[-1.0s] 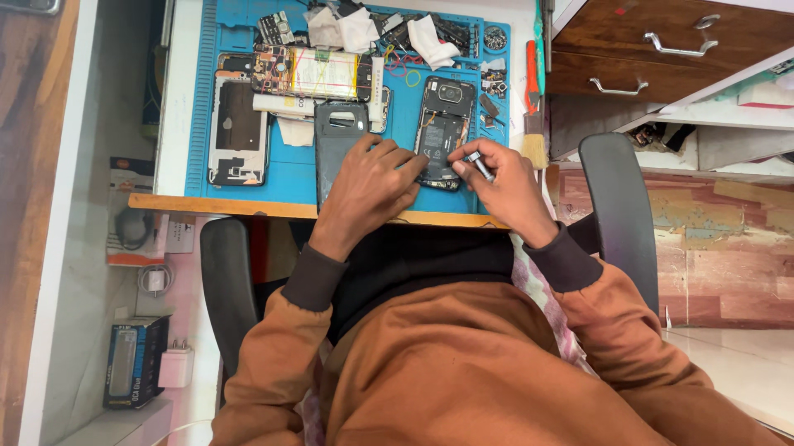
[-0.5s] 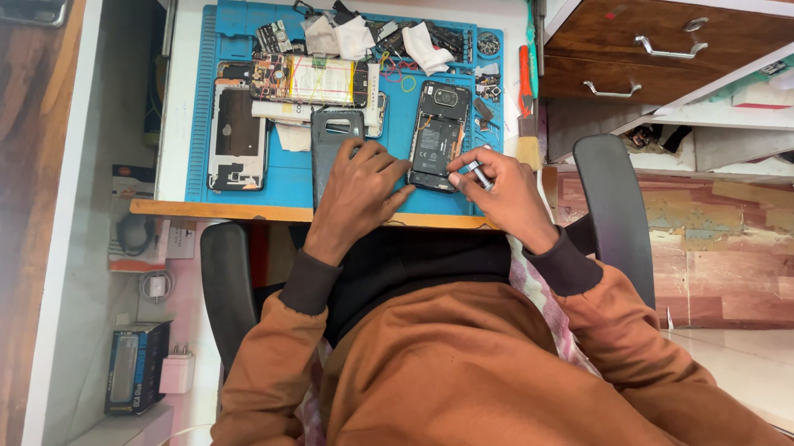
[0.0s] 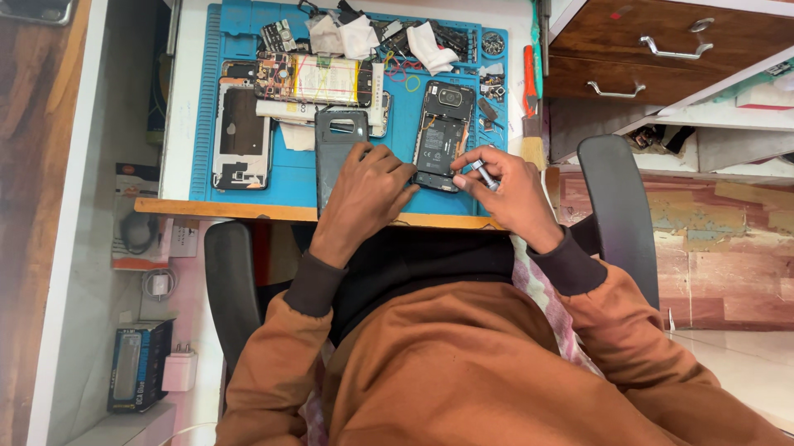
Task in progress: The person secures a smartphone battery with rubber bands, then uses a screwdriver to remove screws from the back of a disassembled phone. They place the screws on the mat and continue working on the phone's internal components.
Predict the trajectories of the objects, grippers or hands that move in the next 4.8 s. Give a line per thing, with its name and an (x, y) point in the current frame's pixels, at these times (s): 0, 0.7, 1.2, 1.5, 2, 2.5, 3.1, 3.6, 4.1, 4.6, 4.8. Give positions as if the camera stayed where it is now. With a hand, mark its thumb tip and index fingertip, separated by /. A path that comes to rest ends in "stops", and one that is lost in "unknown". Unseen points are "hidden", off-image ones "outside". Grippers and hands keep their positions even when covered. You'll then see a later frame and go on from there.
small silver precision screwdriver: (485, 175) (485, 173) (489, 170) (491, 167) (493, 162) (484, 135) (457, 144) (456, 141) (450, 136) stops
left hand: (415, 188)/(409, 171) (409, 182)/(404, 183) (403, 191)/(403, 191) (409, 197)/(407, 200) (410, 202)/(406, 199) (442, 209)/(418, 173) (447, 209)/(410, 172) (445, 204)/(411, 170) stops
right hand: (458, 181)/(456, 165) (449, 182)/(460, 167) (455, 184)/(467, 169) (456, 183)/(466, 166) (460, 181)/(471, 165) (471, 153)/(489, 96) (447, 146)/(467, 112) (448, 142)/(471, 109) (443, 139)/(464, 92) stops

